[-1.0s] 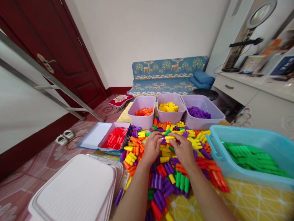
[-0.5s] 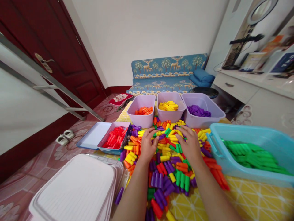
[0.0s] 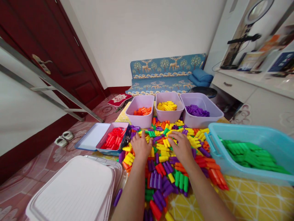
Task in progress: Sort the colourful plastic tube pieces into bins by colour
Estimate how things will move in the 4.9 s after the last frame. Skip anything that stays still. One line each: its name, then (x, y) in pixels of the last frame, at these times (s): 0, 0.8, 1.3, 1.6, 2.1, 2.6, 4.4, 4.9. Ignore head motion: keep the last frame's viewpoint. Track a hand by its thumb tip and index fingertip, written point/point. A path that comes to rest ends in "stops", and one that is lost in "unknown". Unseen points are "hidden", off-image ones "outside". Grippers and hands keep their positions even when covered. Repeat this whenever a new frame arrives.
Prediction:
pile of mixed colourful tube pieces: (166, 160) (166, 159) (166, 159) (166, 159) (165, 161) (171, 158) hidden (172, 154)
left hand: (151, 139)/(144, 131) (146, 133)/(139, 127) (146, 131)/(141, 129) (149, 134)/(144, 128) (154, 133)/(155, 129) (152, 134)/(152, 129) (145, 126)/(146, 122) (153, 128)/(154, 123)
right hand: (169, 139)/(167, 137) (169, 141)/(166, 140) (168, 142)/(166, 141) (168, 142)/(165, 141) (167, 141)/(165, 138) outside/(140, 205) unknown

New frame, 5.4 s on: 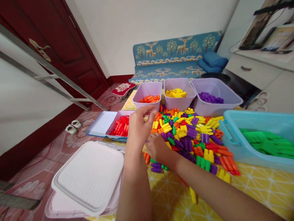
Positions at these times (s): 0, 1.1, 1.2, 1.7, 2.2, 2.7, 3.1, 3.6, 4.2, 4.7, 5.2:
pile of mixed colourful tube pieces: (186, 140) (182, 145) (181, 145) (180, 145) (179, 147) (183, 149) stops
left hand: (157, 112)/(156, 108) (167, 123)/(160, 117) (168, 125)/(162, 119) (164, 118)/(159, 114) (174, 120)/(168, 110) (179, 129)/(177, 122) (169, 132)/(164, 123) (169, 134)/(165, 123) (166, 136)/(166, 124) (171, 132)/(175, 122) (170, 131)/(172, 122)
right hand: (145, 147)/(146, 148) (190, 128)/(197, 120) (182, 127)/(187, 120) (191, 111)/(190, 107) (178, 113)/(182, 112) (189, 121)/(185, 125) (193, 125)/(202, 118) (179, 126)/(174, 121) (177, 133)/(173, 128) (179, 131)/(176, 123) (184, 117)/(181, 111)

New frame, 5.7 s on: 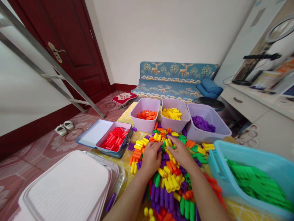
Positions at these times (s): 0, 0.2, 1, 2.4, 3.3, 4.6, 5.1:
green tube piece: hidden hidden hidden (174, 148) (175, 150) (171, 154) (180, 149)
left hand: (159, 153)/(165, 144) (162, 156)/(167, 146) (161, 152)/(165, 148) (161, 153)/(162, 151) (167, 155)/(166, 146) stops
right hand: (169, 147)/(166, 137) (169, 151)/(165, 141) (185, 150)/(191, 143) (181, 148)/(179, 139) (173, 155)/(170, 145) (173, 161)/(168, 149) (184, 145)/(183, 140)

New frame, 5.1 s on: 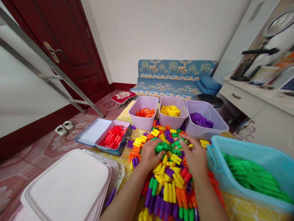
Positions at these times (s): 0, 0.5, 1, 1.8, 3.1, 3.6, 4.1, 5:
green tube piece: (177, 145) (237, 148) hidden hidden hidden hidden hidden hidden
left hand: (164, 152)/(163, 142) (165, 150)/(163, 142) (166, 152)/(166, 149) (159, 161)/(166, 143) (161, 154)/(165, 145) (161, 150)/(162, 141) (159, 152)/(161, 142) (164, 152)/(163, 141)
right hand: (181, 140)/(180, 136) (246, 151)/(237, 144) (172, 150)/(170, 140) (173, 160)/(166, 145) (167, 154)/(166, 149) (166, 157)/(164, 151) (170, 153)/(168, 148) (168, 145)/(166, 141)

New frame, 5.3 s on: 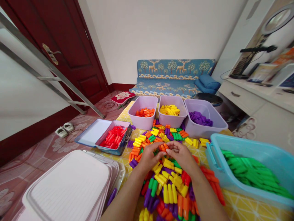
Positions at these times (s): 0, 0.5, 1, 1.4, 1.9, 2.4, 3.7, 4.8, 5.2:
orange tube piece: (163, 147) (163, 149) (152, 119) hidden hidden hidden hidden hidden hidden
left hand: (165, 152)/(165, 144) (163, 149)/(164, 145) (151, 121)/(150, 116) (155, 131)/(158, 127) (163, 147)/(163, 140) (160, 145)/(162, 137) (152, 144)/(156, 140) (160, 141)/(161, 140) (157, 149)/(162, 143)
right hand: (166, 150)/(166, 146) (167, 149)/(166, 146) (169, 149)/(169, 146) (170, 148)/(169, 146) (170, 149)/(169, 146) (170, 149)/(169, 147) (162, 165)/(160, 147) (168, 151)/(168, 150) (174, 153)/(172, 149)

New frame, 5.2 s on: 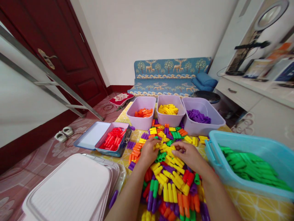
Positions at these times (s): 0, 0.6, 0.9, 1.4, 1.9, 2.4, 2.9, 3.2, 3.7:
left hand: (157, 149)/(162, 143) (153, 145)/(158, 140) (152, 146)/(159, 143) (159, 144)/(160, 143) (160, 150)/(163, 142) (161, 145)/(163, 142) (161, 146)/(164, 144) (162, 146)/(164, 144) (161, 142)/(165, 141)
right hand: (173, 152)/(171, 148) (175, 134)/(173, 129) (172, 146)/(163, 134) (168, 145)/(165, 141) (167, 151)/(163, 142) (173, 143)/(170, 140) (184, 164)/(187, 147) outside/(210, 192) (187, 168)/(188, 153)

